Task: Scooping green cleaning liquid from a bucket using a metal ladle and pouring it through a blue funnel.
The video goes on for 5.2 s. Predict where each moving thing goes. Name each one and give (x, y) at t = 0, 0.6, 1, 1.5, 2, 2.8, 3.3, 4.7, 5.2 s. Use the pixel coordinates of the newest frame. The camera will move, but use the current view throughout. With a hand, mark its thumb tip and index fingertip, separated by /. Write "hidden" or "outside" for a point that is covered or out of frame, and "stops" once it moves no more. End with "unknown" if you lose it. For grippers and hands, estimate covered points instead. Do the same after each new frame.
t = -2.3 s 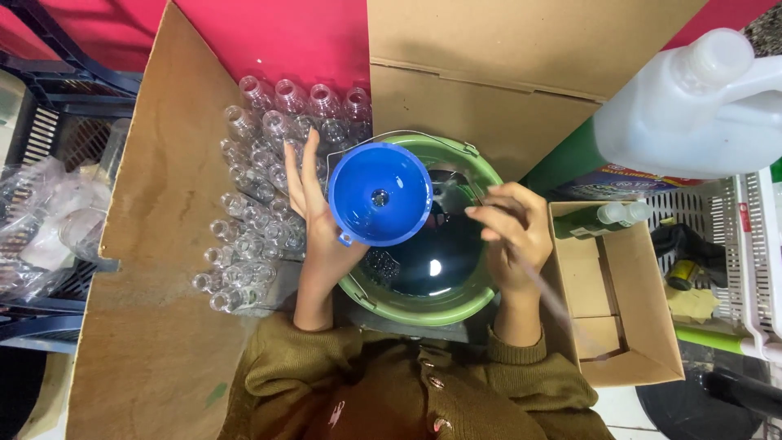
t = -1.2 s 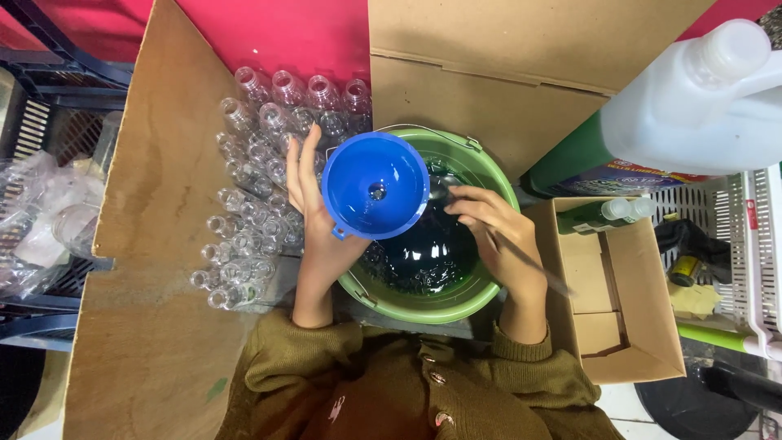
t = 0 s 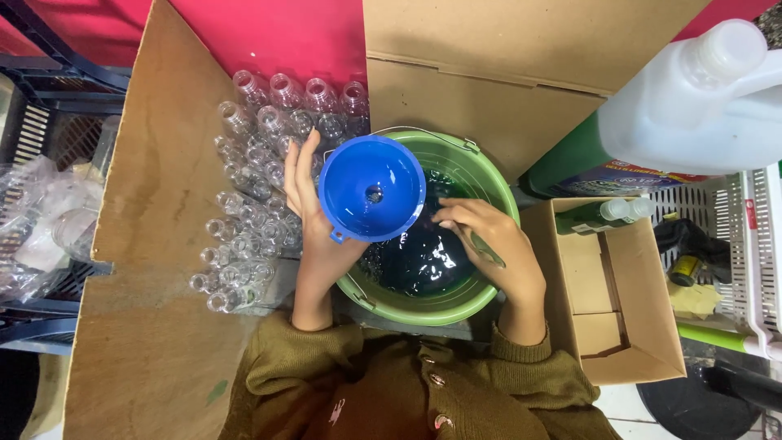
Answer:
blue plastic funnel: (373, 189) (374, 189) (376, 191) (378, 189) (371, 189) (378, 194) (384, 201) (383, 191) (384, 191)
long-handled metal ladle: (470, 237) (494, 226) (473, 231) (522, 210) (522, 198) (586, 195) (563, 236) (532, 181) (532, 175)
left hand: (398, 209)/(358, 164) (403, 213)/(335, 145) (402, 215)/(328, 139) (402, 213)/(335, 140) (400, 215)/(320, 136) (402, 218)/(330, 136) (391, 217)/(374, 179) stops
right hand: (443, 220)/(437, 222) (462, 218)/(445, 212) (444, 220)/(442, 225) (486, 217)/(472, 222) (480, 192)/(482, 197) (567, 174)/(569, 181) (510, 209)/(519, 213) (481, 177)/(488, 183) (494, 176)/(509, 176)

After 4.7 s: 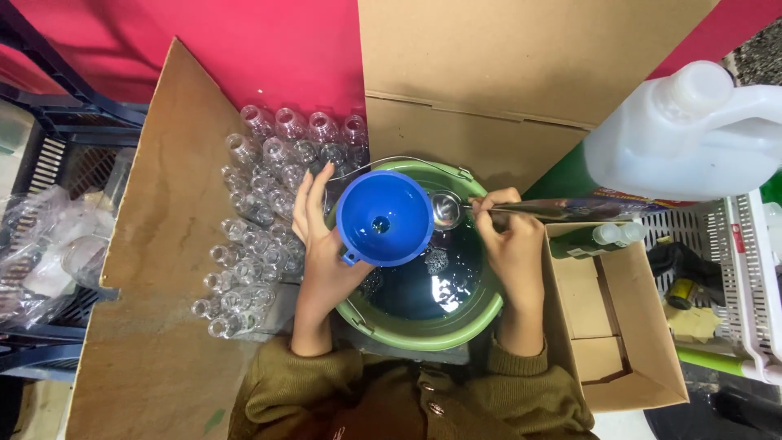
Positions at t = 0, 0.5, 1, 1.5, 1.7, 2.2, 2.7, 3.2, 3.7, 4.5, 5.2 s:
long-handled metal ladle: (525, 208) (525, 202) (573, 213) (584, 222) (570, 226) (531, 258) (514, 288) (513, 267) (508, 199) stops
right hand: (477, 204)/(483, 210) (490, 203)/(504, 204) (527, 200)/(548, 208) (558, 202)/(590, 213) (529, 207)/(568, 217) (462, 230)/(492, 244) (443, 254)/(466, 271) (496, 275)/(513, 289) (463, 206)/(477, 204) stops

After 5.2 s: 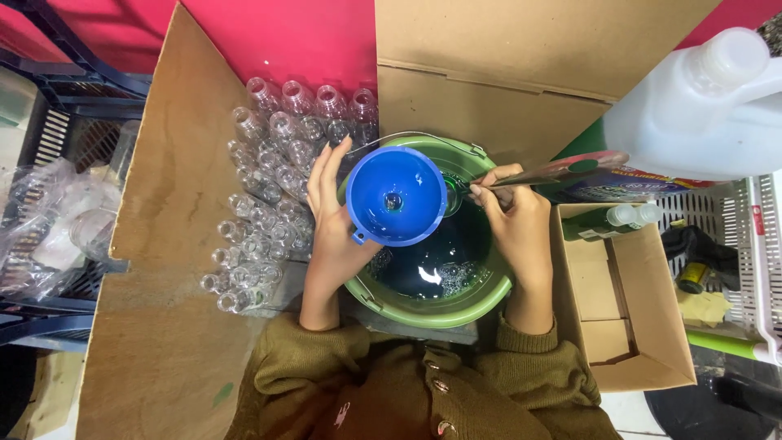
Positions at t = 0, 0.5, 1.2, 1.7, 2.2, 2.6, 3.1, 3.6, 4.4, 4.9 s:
blue plastic funnel: (396, 197) (399, 197) (398, 200) (391, 207) (394, 218) (399, 204) (398, 203) (397, 208) (391, 205) (398, 202)
long-handled metal ladle: (518, 180) (533, 180) (601, 188) (569, 211) (548, 234) (499, 261) (506, 289) (516, 259) (565, 217) (537, 186)
left hand: (408, 219)/(379, 169) (405, 223)/(383, 184) (397, 226)/(387, 195) (397, 221)/(389, 191) (396, 221)/(388, 190) (394, 221)/(386, 195) (398, 221)/(386, 199) (402, 225)/(382, 179) (402, 223)/(391, 197) (411, 220)/(370, 155)
right hand: (475, 185)/(485, 185) (487, 178)/(499, 181) (572, 167)/(615, 179) (507, 189)/(551, 198) (475, 209)/(517, 219) (476, 262)/(485, 258) (443, 235)/(446, 233) (449, 224)/(462, 234) (544, 208)/(570, 211) (506, 178)/(498, 184)

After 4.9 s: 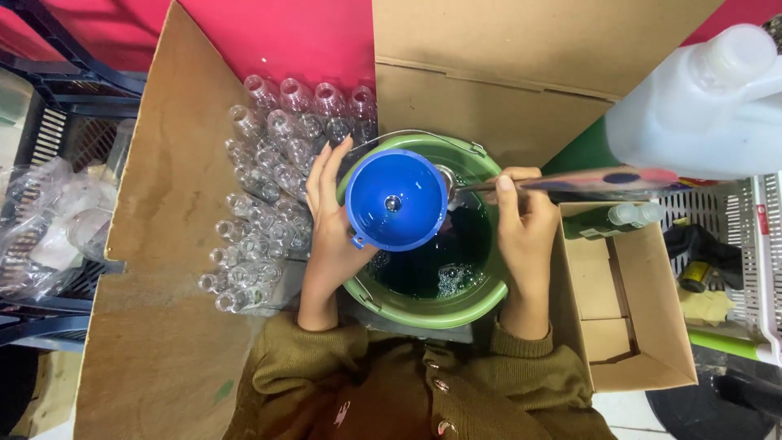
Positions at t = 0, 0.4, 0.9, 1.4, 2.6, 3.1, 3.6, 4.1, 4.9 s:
long-handled metal ladle: (538, 183) (527, 183) (512, 188) (482, 220) (473, 207) (494, 204) (487, 207) (526, 200) (594, 212)
left hand: (410, 219)/(367, 153) (404, 218)/(384, 185) (404, 218)/(385, 187) (405, 219)/(382, 179) (403, 219)/(383, 184) (407, 218)/(382, 178) (406, 219)/(375, 166) (408, 220)/(366, 157) (403, 224)/(386, 202)
right hand: (507, 175)/(498, 181) (491, 180)/(486, 187) (477, 189)/(471, 191) (445, 219)/(438, 213) (450, 225)/(451, 222) (468, 198)/(454, 199) (459, 211)/(456, 230) (506, 197)/(485, 212) (637, 219)/(613, 212)

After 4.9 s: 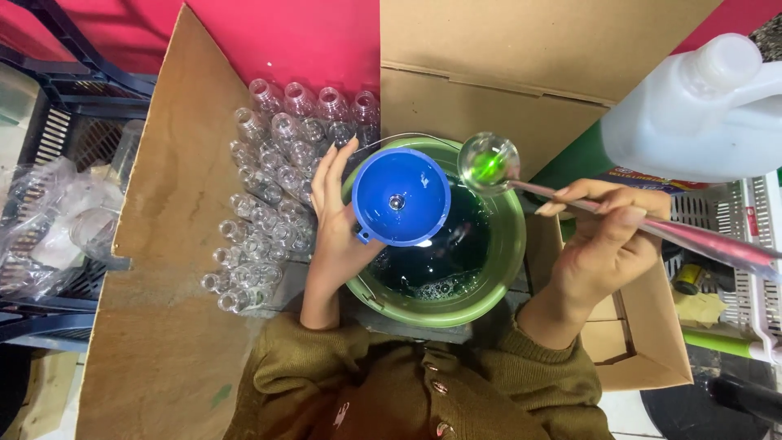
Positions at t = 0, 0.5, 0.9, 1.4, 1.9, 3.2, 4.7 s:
long-handled metal ladle: (593, 207) (556, 234) (541, 262) (535, 271) (537, 272) (526, 288) (587, 224)
left hand: (408, 221)/(391, 199) (402, 217)/(393, 195) (405, 221)/(391, 182) (404, 222)/(389, 180) (406, 221)/(389, 183) (407, 221)/(393, 187) (410, 218)/(393, 189)
right hand: (634, 212)/(611, 207) (573, 258)/(547, 234) (524, 267)/(498, 255) (513, 274)/(487, 260) (511, 273)/(485, 257) (499, 291)/(464, 261) (612, 228)/(566, 222)

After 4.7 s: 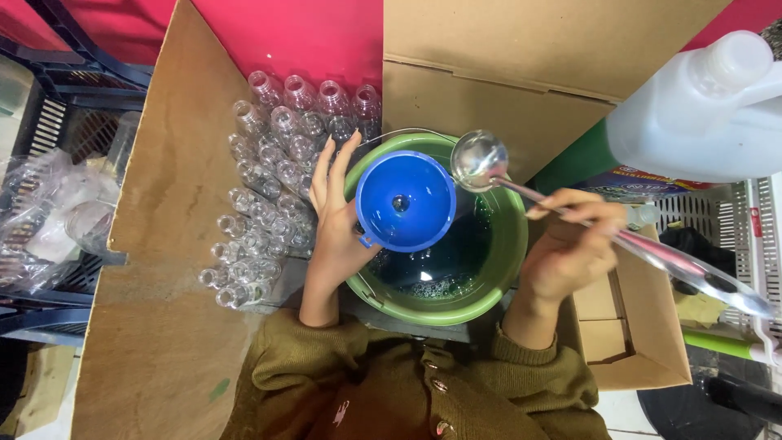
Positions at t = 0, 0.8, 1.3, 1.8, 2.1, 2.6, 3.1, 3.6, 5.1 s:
long-handled metal ladle: (593, 225) (522, 210) (559, 230) (610, 227) (541, 256) (540, 281) (547, 257) (558, 249) (514, 208)
left hand: (412, 216)/(396, 186) (412, 212)/(394, 182) (414, 216)/(394, 178) (410, 219)/(397, 203) (408, 223)/(393, 188) (409, 222)/(394, 186) stops
right hand: (619, 229)/(572, 222) (497, 195)/(467, 203) (536, 220)/(499, 211) (657, 265)/(630, 240) (571, 290)/(539, 263) (533, 297)/(504, 269) (561, 281)/(524, 256) (618, 272)/(569, 260) (488, 204)/(470, 213)

